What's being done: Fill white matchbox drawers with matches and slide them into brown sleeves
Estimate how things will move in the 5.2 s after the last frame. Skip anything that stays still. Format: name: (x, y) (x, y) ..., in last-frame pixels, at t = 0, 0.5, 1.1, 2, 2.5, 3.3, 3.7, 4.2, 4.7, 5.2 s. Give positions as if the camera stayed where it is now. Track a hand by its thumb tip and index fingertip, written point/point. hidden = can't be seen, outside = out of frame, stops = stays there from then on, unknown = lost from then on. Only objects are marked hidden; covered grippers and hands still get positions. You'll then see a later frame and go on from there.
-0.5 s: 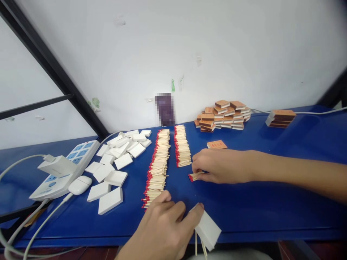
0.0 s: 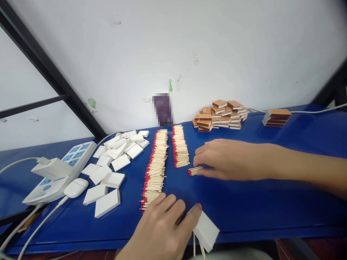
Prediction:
white matchbox drawer: (205, 229) (200, 226) (195, 219) (193, 202) (197, 201) (192, 197) (195, 197) (196, 197) (197, 196) (198, 194)
left hand: (188, 219)/(200, 205) (189, 223)/(198, 204) (185, 222)/(194, 211) (194, 210)/(188, 202) (195, 207)/(195, 194) (187, 206)/(196, 196) (187, 206)/(196, 195) (190, 208)/(195, 202) (190, 204)/(196, 197) (191, 203)/(198, 194)

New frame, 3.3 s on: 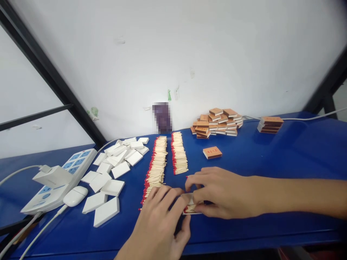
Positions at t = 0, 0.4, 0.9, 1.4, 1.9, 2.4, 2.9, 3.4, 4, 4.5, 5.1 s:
white matchbox drawer: (190, 204) (193, 204) (194, 204) (196, 201) (197, 200) (197, 199) (196, 200) (196, 201) (192, 201) (192, 203) (193, 199)
small bunch of red-tipped matches: (192, 177) (192, 177) (194, 178) (195, 179) (197, 179) (197, 180) (198, 181) (197, 182) (195, 192) (193, 199) hidden
left hand: (185, 212)/(194, 202) (185, 212)/(194, 201) (188, 214)/(193, 208) (189, 210)/(194, 203) (189, 209)/(196, 200) (188, 209)/(195, 200) (188, 209)/(193, 204) (189, 209)/(193, 205) (184, 209)/(187, 196) (188, 208)/(192, 202) (186, 208)/(191, 197)
right hand: (196, 211)/(200, 210) (208, 212)/(198, 214) (201, 206)/(204, 210) unknown

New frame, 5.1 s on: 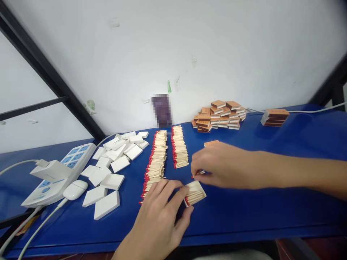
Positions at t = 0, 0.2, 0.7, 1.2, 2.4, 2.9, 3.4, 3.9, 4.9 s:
white matchbox drawer: (194, 194) (193, 193) (191, 192) (191, 191) (192, 193) (193, 195) (202, 203) (203, 203) (199, 202)
left hand: (187, 203)/(192, 191) (183, 202)/(191, 193) (184, 202)/(190, 191) (183, 202)/(188, 193) (185, 201)/(192, 190) (185, 202)/(193, 191) (193, 213)/(197, 203) (192, 213)/(196, 205) (191, 213)/(197, 202)
right hand: (200, 179)/(201, 181) (204, 178)/(199, 170) (210, 179)/(213, 178) (209, 177)/(210, 178) (199, 189)/(207, 195) (200, 187)/(209, 192) (185, 167)/(181, 168) (185, 170)/(185, 175) (187, 171)/(188, 175)

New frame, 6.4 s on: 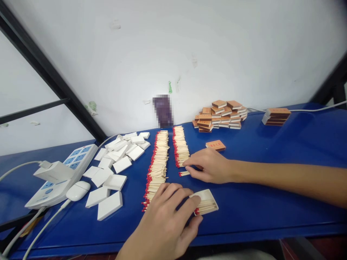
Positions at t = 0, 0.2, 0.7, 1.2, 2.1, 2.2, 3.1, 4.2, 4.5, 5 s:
right hand: (189, 168)/(190, 173) (189, 170)/(196, 176) (189, 171)/(197, 176) (190, 170)/(199, 176) (190, 170)/(193, 175) (190, 170)/(195, 175) (190, 168)/(187, 172) (190, 169)/(190, 174) (189, 169)/(196, 175) (191, 171)/(198, 176)

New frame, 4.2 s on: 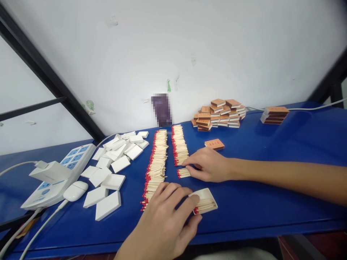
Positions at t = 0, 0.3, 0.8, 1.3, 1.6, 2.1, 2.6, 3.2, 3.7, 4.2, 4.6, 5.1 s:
small bunch of red-tipped matches: (184, 173) (184, 173) (184, 173) (184, 173) (185, 173) (185, 173) (188, 173) (192, 177) (200, 178) (200, 175) (201, 185) (197, 193)
left hand: (197, 213)/(201, 204) (197, 212)/(202, 204) (197, 212)/(202, 204) (197, 212)/(202, 204) (197, 212)/(202, 203) (198, 210)/(203, 201) (199, 214)/(204, 202) (197, 212)/(199, 203) (197, 214)/(199, 204) (191, 206)/(194, 193) (191, 206)/(193, 191) (193, 206)/(199, 197)
right hand: (188, 168)/(189, 172) (188, 168)/(195, 174) (190, 169)/(197, 175) (188, 168)/(193, 174) (189, 169)/(193, 175) (190, 169)/(191, 174) (192, 177)/(202, 177) (202, 177)/(207, 179) (212, 183)/(216, 180) (212, 177)/(215, 175) (213, 188)/(215, 186) (205, 194)/(212, 197)

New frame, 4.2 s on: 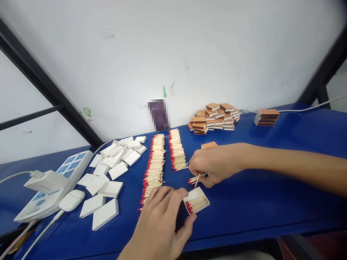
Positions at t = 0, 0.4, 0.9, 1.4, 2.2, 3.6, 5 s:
white matchbox drawer: (196, 201) (196, 201) (198, 203) (197, 202) (196, 202) (201, 206) (199, 206)
small bunch of red-tipped matches: (196, 179) (197, 190) (194, 197) (193, 197) (195, 196) hidden hidden
left hand: (188, 211)/(190, 197) (188, 211)/(189, 195) (190, 211)/(196, 202) (189, 211)/(189, 216) (187, 210)/(187, 211) (194, 216)/(193, 218) (191, 216)/(189, 218)
right hand: (208, 181)/(211, 179) (209, 192)/(211, 190) (202, 198)/(209, 201) (205, 197)/(214, 204) (196, 208)/(201, 205) (217, 186)/(209, 191) (199, 184)/(201, 184)

